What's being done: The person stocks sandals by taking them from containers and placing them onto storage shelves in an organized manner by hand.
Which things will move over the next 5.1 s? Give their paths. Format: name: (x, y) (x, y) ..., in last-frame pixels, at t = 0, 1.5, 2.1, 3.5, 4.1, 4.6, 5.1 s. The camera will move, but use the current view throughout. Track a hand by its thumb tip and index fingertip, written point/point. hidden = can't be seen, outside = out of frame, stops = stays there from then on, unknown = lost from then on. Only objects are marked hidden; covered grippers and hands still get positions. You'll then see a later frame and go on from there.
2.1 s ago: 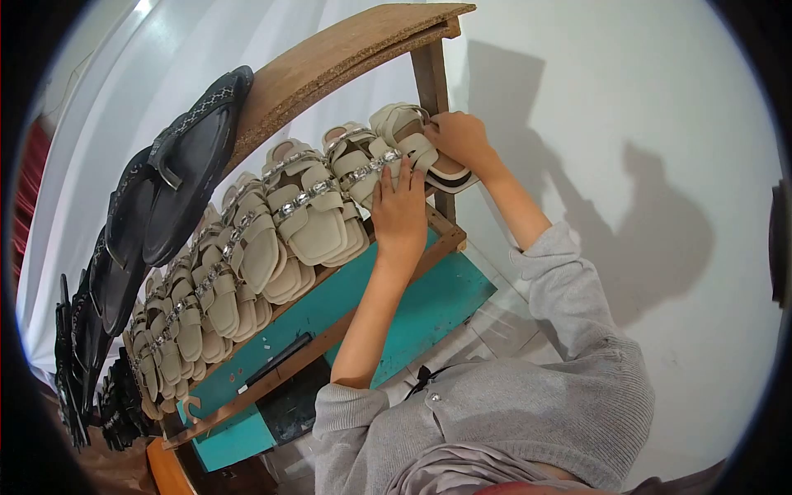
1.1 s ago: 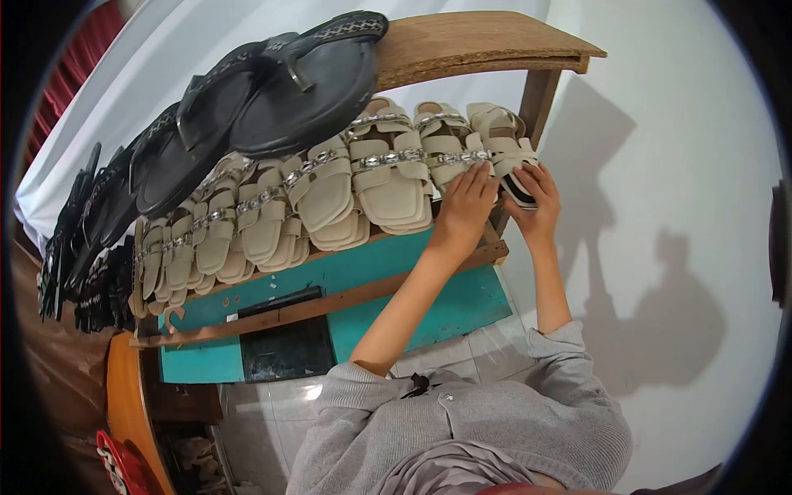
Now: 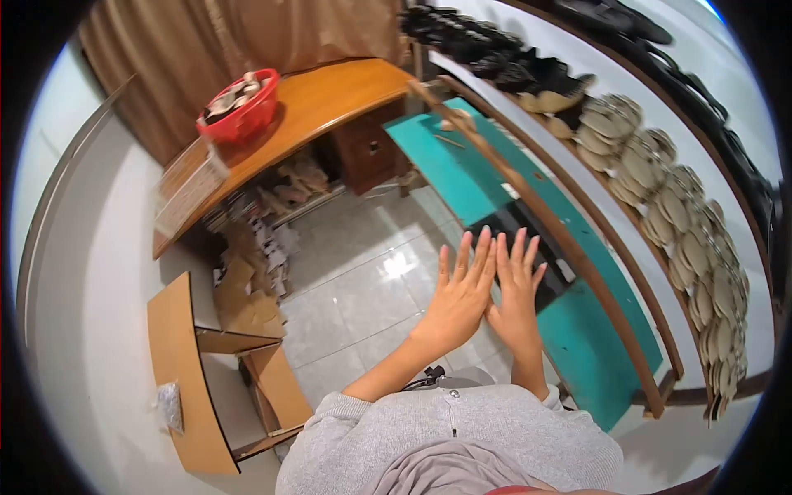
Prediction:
cream block-heel mule 1: hidden (226, 107) (226, 107) (226, 107) (227, 99) (216, 84) (215, 95)
left hand: (480, 296)/(496, 246) (250, 156)/(239, 136) (219, 143)/(210, 142) (209, 128)/(201, 124) (215, 113)/(212, 119) (220, 97)/(223, 98) (207, 108)/(223, 105)
right hand: (481, 287)/(499, 236) (252, 153)/(238, 137) (240, 120)/(237, 104) (245, 107)/(248, 101) (235, 107)/(229, 100) (223, 98)/(217, 86) (254, 83)/(260, 77)

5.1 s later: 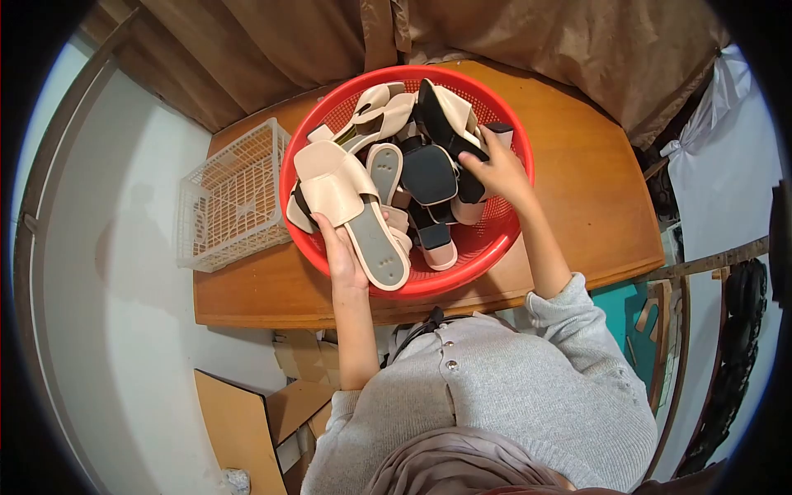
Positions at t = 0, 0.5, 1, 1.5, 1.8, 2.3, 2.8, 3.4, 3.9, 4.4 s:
cream block-heel mule 1: (351, 213) (378, 212) (382, 224) (385, 233) (387, 237) (360, 283) (360, 283) (359, 232) (466, 339) (632, 424)
cream block-heel mule 2: (453, 134) (412, 161) (420, 162) (395, 168) (421, 164) stops
cream block-heel mule 3: hidden (486, 144) (486, 144) (486, 144) (473, 151) (499, 99) (292, 321) (267, 266) (400, 400) (641, 434)
left hand: (309, 216)/(358, 190) (370, 215)/(381, 201) (372, 229)/(366, 210) (397, 254)/(342, 224) (395, 257)/(338, 227) (355, 246)/(319, 221) (333, 301)/(334, 262) (290, 267)/(304, 247) (354, 328)/(376, 288) (601, 403)/(612, 381)
right hand: (468, 156)/(480, 130) (434, 221)/(418, 191) (441, 221)/(441, 180) (420, 215)/(424, 171) (474, 147)/(481, 121) (586, 74)/(568, 69) (342, 134)/(334, 130) (388, 243)/(385, 234) (452, 344)/(460, 308) (611, 427)/(621, 409)

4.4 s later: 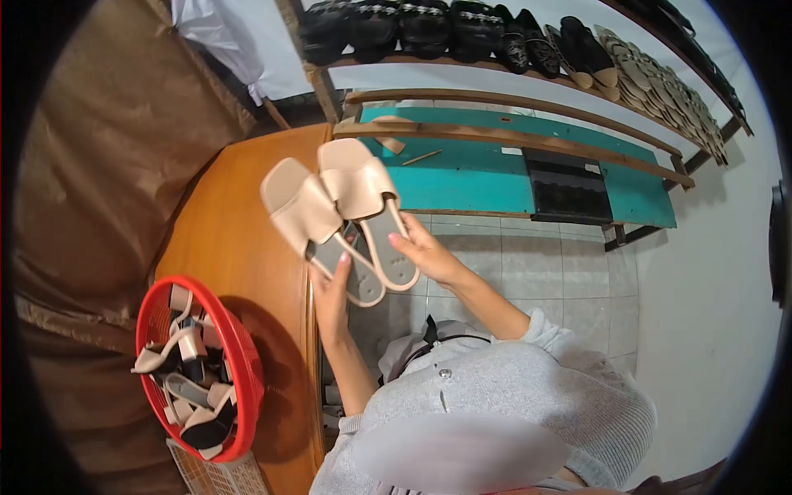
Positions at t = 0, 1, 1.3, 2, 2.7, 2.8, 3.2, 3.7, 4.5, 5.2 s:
cream block-heel mule 1: (369, 210) (400, 113) (380, 107) (353, 119) (353, 125) (354, 126) (354, 107) stops
cream block-heel mule 3: (318, 228) (360, 109) (346, 129) (332, 137) (338, 129) (340, 127) (350, 116) (365, 100) (382, 114) (384, 115)
left hand: (346, 256)/(332, 237) (369, 128)/(363, 125) (369, 147)/(353, 145) (355, 153)/(340, 156) (358, 147)/(343, 146) (360, 146)/(345, 145) (372, 138)/(351, 134) (377, 122)/(377, 115) (387, 129)/(387, 134) (387, 128)/(386, 138)
right hand: (387, 234)/(382, 214) (408, 117)/(408, 117) (403, 90)/(396, 90) (351, 97)/(349, 94) (355, 110)/(353, 107) (356, 109)/(354, 107) (362, 98)/(370, 90) (394, 120)/(381, 94) (393, 102)/(384, 93) (399, 105)/(391, 96)

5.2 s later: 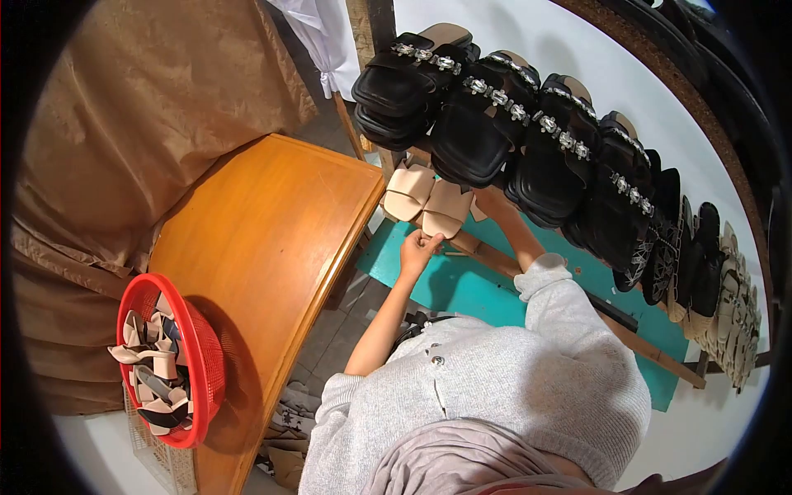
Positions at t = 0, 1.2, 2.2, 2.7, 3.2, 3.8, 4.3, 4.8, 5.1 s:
cream block-heel mule 2: (142, 359) (127, 373) (139, 416) (138, 357) (145, 347) (139, 341) (151, 335) stops
cream block-heel mule 3: (448, 207) (428, 212) stops
cream block-heel mule 4: hidden (128, 368) (128, 368) (128, 368) (125, 359) (99, 369) (144, 367) stops
left hand: (442, 233)/(436, 239) (170, 386)/(157, 378) (154, 416)/(144, 419) (125, 377)/(125, 377) (129, 377)/(131, 378) (108, 390)/(115, 389) (121, 365)/(117, 364) (149, 404)/(143, 408) (145, 423)/(147, 431)
right hand: (474, 189)/(469, 175) (170, 361)/(151, 338) (178, 434)/(155, 422) (143, 362)/(145, 349) (149, 350)/(149, 340) (141, 345)/(141, 335) (156, 341)/(156, 329) stops

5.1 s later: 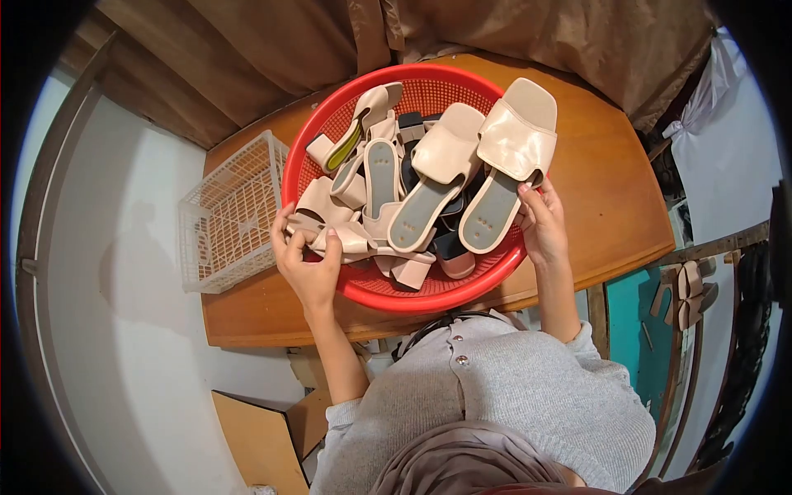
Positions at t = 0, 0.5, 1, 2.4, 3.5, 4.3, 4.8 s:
cream block-heel mule 2: (510, 163) (507, 164) (507, 164) (508, 163) (512, 160) (479, 146) (544, 173)
cream block-heel mule 5: (353, 241) (358, 237) (358, 240) (375, 142) (389, 150) (389, 150) hidden
cream block-heel mule 6: (322, 204) (322, 204) (322, 204) (322, 204) (327, 224) (266, 209) (556, 272)
left hand: (328, 231)/(317, 244) (345, 229)/(331, 240) (345, 235)/(333, 246) (323, 96)/(330, 66) (319, 236)/(298, 201) (213, 126)/(187, 73) (557, 149)/(560, 99)
right hand: (523, 184)/(523, 167) (522, 184)/(522, 166) (525, 184)/(524, 167) (525, 186)/(527, 167) (525, 185)/(521, 166) (513, 177)/(501, 154) (597, 220)/(596, 196)

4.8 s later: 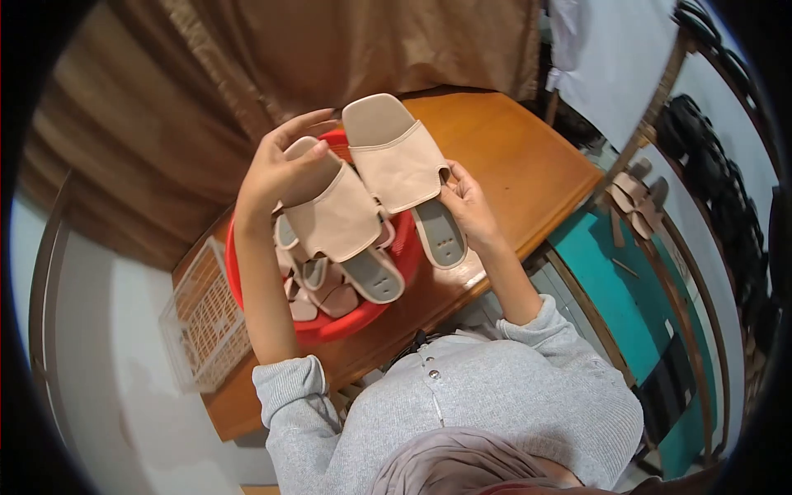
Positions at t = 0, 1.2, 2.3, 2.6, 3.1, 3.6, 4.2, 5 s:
cream block-heel mule 2: (405, 176) (671, 263) (685, 287) (682, 273) (677, 270) (683, 266) stops
cream block-heel mule 6: (338, 219) (657, 301) (676, 252) (668, 242) stops
left hand: (332, 149)/(337, 117) (652, 251)/(647, 254) (664, 257)/(661, 267) (659, 249)/(656, 257) (663, 255)/(647, 275) (661, 270)/(648, 284) (578, 266)/(571, 239) (309, 275)/(302, 263)
right hand: (433, 182)/(430, 165) (679, 340)/(688, 335) (681, 297)/(680, 294) (684, 276)/(682, 276) (676, 274)/(677, 286) (681, 276)/(696, 273) (572, 267)/(569, 233) (362, 238)/(357, 215)

